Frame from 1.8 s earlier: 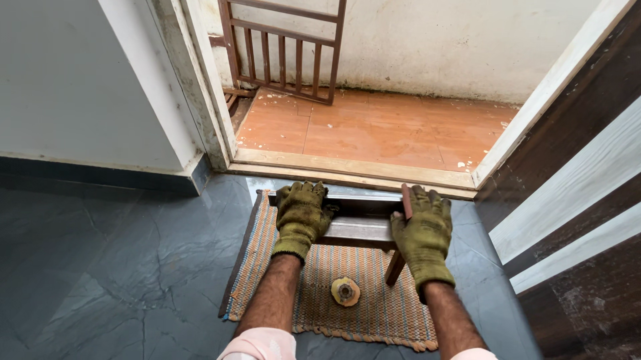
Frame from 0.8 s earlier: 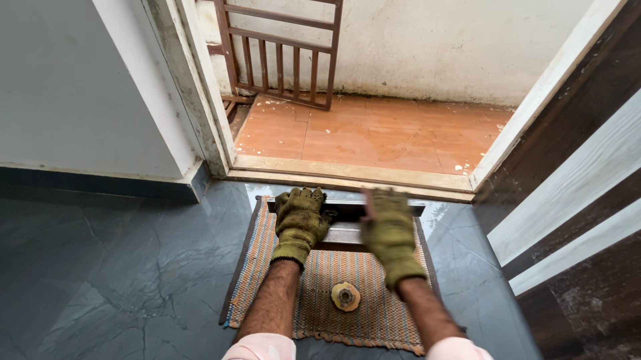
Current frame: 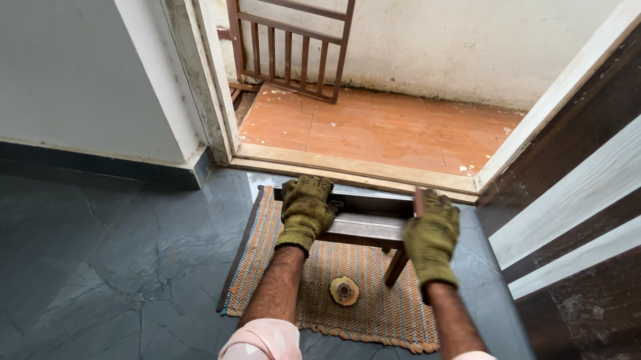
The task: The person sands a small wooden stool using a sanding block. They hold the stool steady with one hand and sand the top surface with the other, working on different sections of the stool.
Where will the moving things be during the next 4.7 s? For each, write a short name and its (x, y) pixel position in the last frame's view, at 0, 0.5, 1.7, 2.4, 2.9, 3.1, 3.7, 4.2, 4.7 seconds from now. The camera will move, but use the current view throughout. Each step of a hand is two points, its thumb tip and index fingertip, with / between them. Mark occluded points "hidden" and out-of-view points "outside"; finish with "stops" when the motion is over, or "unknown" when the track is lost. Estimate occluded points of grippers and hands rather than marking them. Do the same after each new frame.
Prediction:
reddish-brown sanding block: (419, 202) (410, 200) (387, 217) (402, 214) (439, 222) (473, 230) (414, 267) (456, 237) (420, 215)
left hand: (341, 211)/(327, 191) (339, 209)/(324, 189) (346, 220)/(334, 201) (346, 221)/(333, 201) (349, 220)/(333, 202) (346, 219)/(331, 200) (344, 216)/(333, 191) (342, 207)/(334, 193) (377, 212)/(376, 208)
right hand: (410, 217)/(413, 184) (391, 206)/(393, 187) (383, 221)/(397, 198) (383, 221)/(402, 201) (426, 232)/(430, 211) (452, 227)/(463, 207) (402, 273)/(416, 251) (439, 240)/(446, 221) (419, 226)/(410, 197)

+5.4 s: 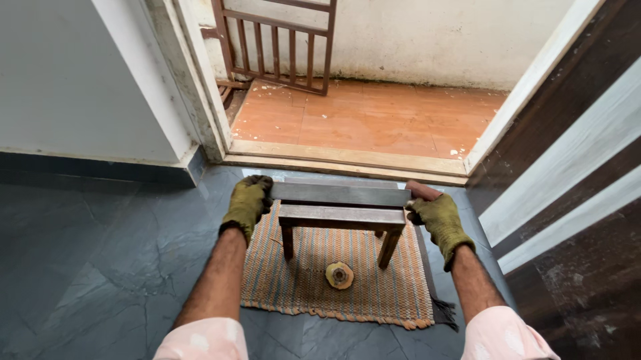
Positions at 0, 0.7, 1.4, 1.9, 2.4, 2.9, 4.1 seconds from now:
long metal angle bar: (339, 194) (326, 186) (334, 162) (327, 189) (314, 192) stops
reddish-brown sanding block: (423, 191) (390, 198) (432, 135) (414, 193) (386, 199) (375, 202) (385, 195)
left hand: (269, 177)/(270, 181) (266, 170)/(256, 163) (326, 167)/(324, 176) (334, 205)/(337, 176) (325, 206)/(327, 185) (356, 204)/(334, 178) (363, 200)/(346, 173)
right hand: (410, 201)/(410, 186) (390, 201)/(381, 186) (422, 130)/(413, 133) (406, 199)/(403, 183) (393, 210)/(383, 188) (390, 218)/(378, 193) (382, 199)/(381, 186)

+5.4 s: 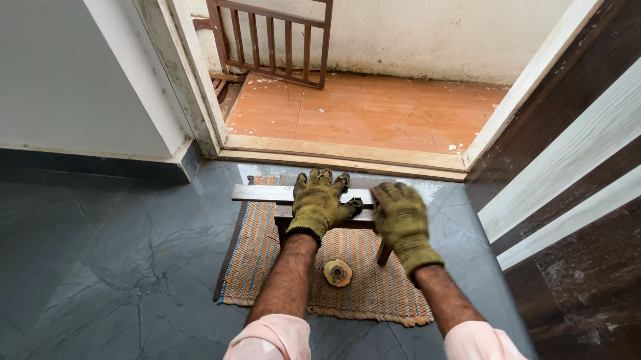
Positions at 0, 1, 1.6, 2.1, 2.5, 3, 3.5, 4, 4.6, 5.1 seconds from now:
reddish-brown sanding block: (378, 196) (380, 191) (372, 192) (372, 195) (379, 194) (366, 195) (366, 192) (385, 198) (392, 197) (358, 200)
right hand: (381, 204)/(380, 188) (373, 195)/(369, 184) (374, 203)/(371, 183) (375, 203)/(374, 183) (382, 202)/(381, 183) (375, 202)/(368, 185) (371, 203)/(367, 185) (381, 206)/(378, 182) (387, 206)/(387, 180) (367, 204)/(361, 184)

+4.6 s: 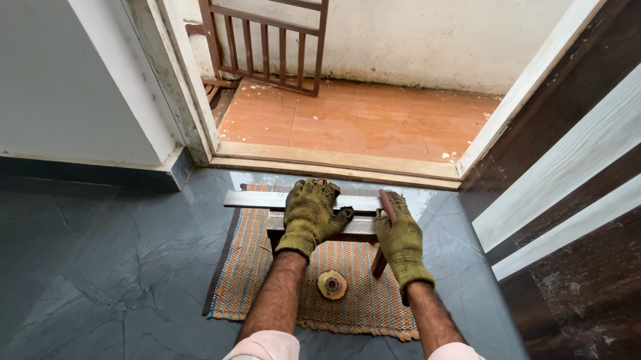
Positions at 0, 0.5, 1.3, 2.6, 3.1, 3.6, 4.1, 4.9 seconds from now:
reddish-brown sanding block: (388, 205) (354, 208) (377, 203) (367, 200) stops
right hand: (382, 215)/(383, 188) (362, 212)/(356, 192) (372, 214)/(370, 193) (364, 210)/(361, 194) (372, 211)/(371, 193) (378, 211)/(369, 193) (372, 209)/(365, 192) (368, 212)/(372, 192)

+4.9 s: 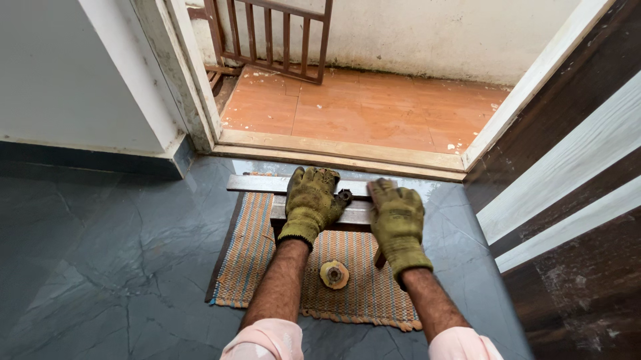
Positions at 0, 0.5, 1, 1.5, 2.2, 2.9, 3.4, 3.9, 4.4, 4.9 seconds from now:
right hand: (371, 204)/(376, 184) (392, 199)/(377, 177) (378, 202)/(373, 177) (373, 205)/(369, 182) (385, 201)/(367, 180) (372, 204)/(369, 187) (388, 205)/(378, 182) (376, 201)/(368, 182) (373, 204)/(369, 184) (371, 204)/(366, 184)

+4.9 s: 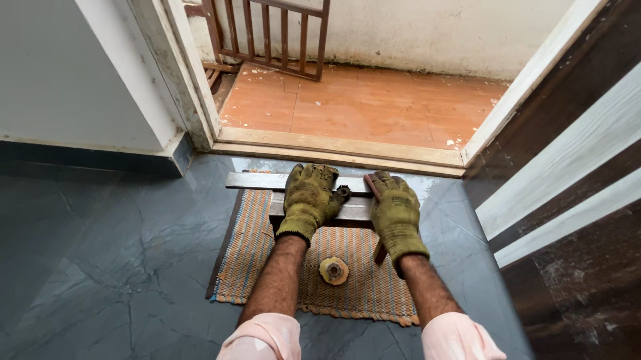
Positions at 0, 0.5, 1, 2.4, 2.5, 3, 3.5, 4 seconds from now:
right hand: (372, 200)/(367, 179) (378, 202)/(372, 173) (379, 202)/(381, 172) (368, 192)/(367, 176) (369, 193)/(368, 175) (372, 193)/(373, 177) (381, 187)/(375, 175) (370, 185)/(368, 175)

